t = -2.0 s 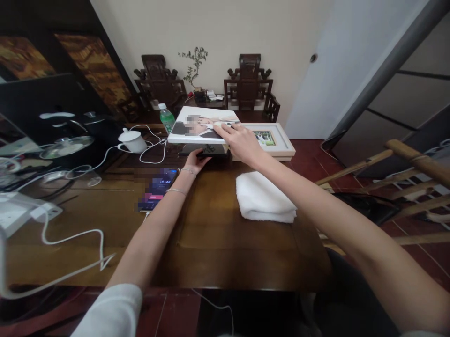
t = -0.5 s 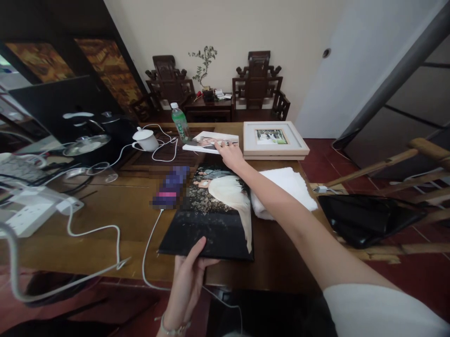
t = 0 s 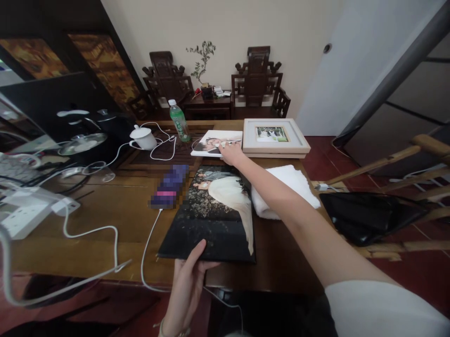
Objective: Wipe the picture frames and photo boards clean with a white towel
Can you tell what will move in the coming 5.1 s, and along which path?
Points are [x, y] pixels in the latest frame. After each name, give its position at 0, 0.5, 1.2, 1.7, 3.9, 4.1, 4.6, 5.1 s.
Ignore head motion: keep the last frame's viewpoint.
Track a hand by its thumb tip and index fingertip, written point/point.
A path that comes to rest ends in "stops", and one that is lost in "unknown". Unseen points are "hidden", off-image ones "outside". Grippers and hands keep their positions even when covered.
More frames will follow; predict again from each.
black wedding photo board: [214, 204] [213, 203] [214, 202] [218, 203] hidden [259, 189] stops
folded white towel: [283, 191] [283, 191] [283, 191] [283, 191] [297, 182] [302, 180] [321, 161] [307, 159]
right hand: [224, 157]/[221, 146] [227, 161]/[224, 149] [227, 150]/[225, 144] [272, 222]/[268, 216] [298, 198]/[280, 199] [292, 189]/[292, 190] [336, 140]/[333, 142] [314, 177]/[304, 178]

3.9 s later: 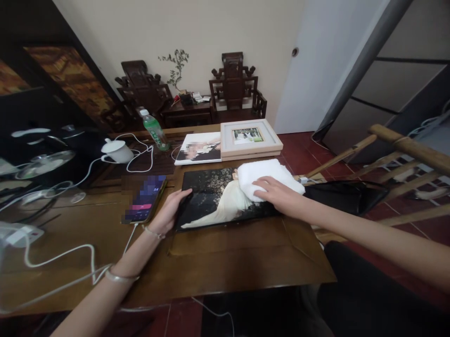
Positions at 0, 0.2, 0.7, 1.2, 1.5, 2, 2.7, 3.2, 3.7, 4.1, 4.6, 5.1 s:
folded white towel: [269, 179] [273, 176] [284, 157] [272, 156] [266, 181] [268, 183] [266, 180] [271, 198] [257, 165] [271, 191] [260, 171] [269, 194]
right hand: [272, 194]/[256, 197] [267, 186]/[267, 186] [292, 137]/[292, 139] [281, 173]/[273, 175] [274, 197]/[253, 199] [283, 203]/[260, 205] [281, 198]/[258, 199] [287, 221]/[261, 222] [265, 174]/[248, 176] [284, 213]/[258, 211] [268, 185]/[250, 186] [281, 217]/[256, 215]

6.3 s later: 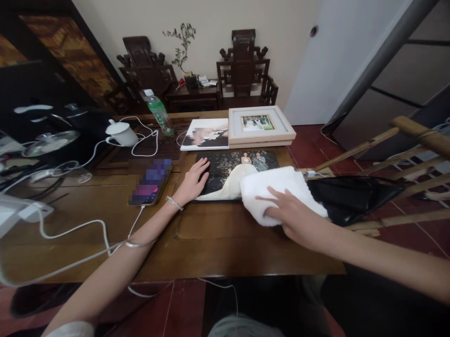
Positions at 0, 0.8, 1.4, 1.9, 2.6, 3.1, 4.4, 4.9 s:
folded white towel: [280, 195] [259, 165] [252, 168] [253, 173] [247, 154] [254, 193] [243, 171] [225, 184]
left hand: [208, 173]/[211, 163] [209, 173]/[211, 163] [209, 173]/[211, 163] [209, 173]/[212, 163] [209, 173]/[212, 163] [208, 173]/[212, 163] [208, 173]/[212, 163] [194, 163]/[202, 154]
right hand: [292, 219]/[260, 215] [263, 181]/[242, 178] [257, 184]/[236, 184] [258, 192]/[235, 190] [247, 168]/[231, 167] [260, 215]/[235, 213] [244, 187]/[225, 187] [229, 204]/[208, 209]

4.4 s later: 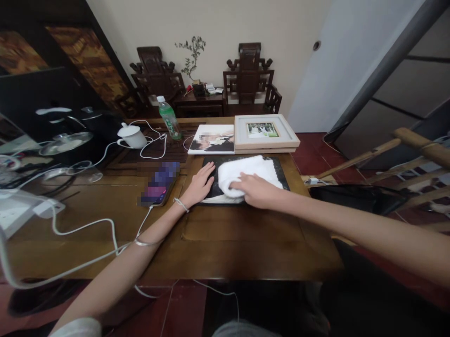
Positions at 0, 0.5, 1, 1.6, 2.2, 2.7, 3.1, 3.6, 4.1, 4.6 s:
folded white towel: [248, 176] [231, 189] [252, 166] [240, 156] [281, 176] [272, 162] [279, 172] [277, 172] [276, 167] [282, 187]
left hand: [214, 177]/[218, 167] [202, 167]/[209, 158] [218, 179]/[220, 170] [217, 179]/[219, 170] [217, 179]/[218, 169] [215, 178]/[217, 168] stops
right hand: [250, 191]/[230, 191] [235, 208]/[214, 212] [248, 180]/[233, 176] [230, 162]/[224, 163] [286, 193]/[266, 191] [281, 174]/[269, 177] [288, 191]/[268, 188] [288, 189]/[273, 191] [282, 183]/[266, 182] [294, 208]/[274, 208]

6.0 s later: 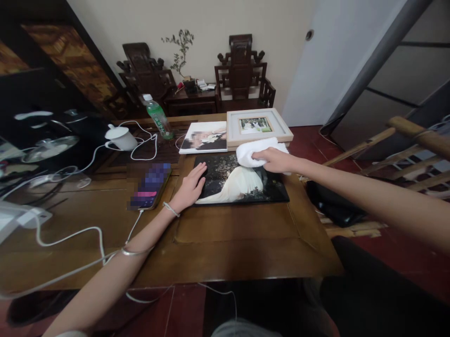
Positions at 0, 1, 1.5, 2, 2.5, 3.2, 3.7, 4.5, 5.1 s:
folded white towel: [262, 153] [264, 155] [281, 194] [264, 158] [273, 179] [252, 156] [260, 193] [246, 158] [243, 180]
right hand: [270, 165]/[258, 168] [274, 168]/[264, 170] [296, 221]/[271, 221] [274, 172]/[263, 175] [281, 200]/[260, 198] [254, 167]/[241, 169] [267, 220]/[242, 217] [245, 172]/[229, 169] [247, 198]/[228, 198]

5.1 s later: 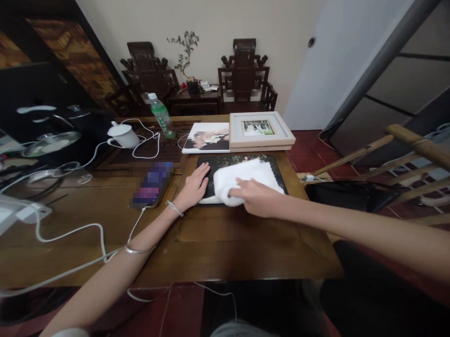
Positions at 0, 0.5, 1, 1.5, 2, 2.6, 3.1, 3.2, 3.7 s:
folded white towel: [245, 182] [241, 164] [242, 194] [236, 159] [228, 192] [235, 158] [225, 154] [234, 156] [274, 163]
left hand: [208, 178]/[213, 167] [208, 178]/[212, 167] [208, 178]/[212, 168] [208, 176]/[212, 166] [194, 167]/[204, 160] [211, 177]/[214, 170] stops
right hand: [249, 199]/[230, 199] [239, 177]/[222, 174] [245, 215]/[224, 214] [233, 174]/[216, 170] [236, 214]/[216, 219] [227, 169]/[214, 165] [219, 164]/[208, 163] [231, 163]/[219, 163] [280, 178]/[263, 177]

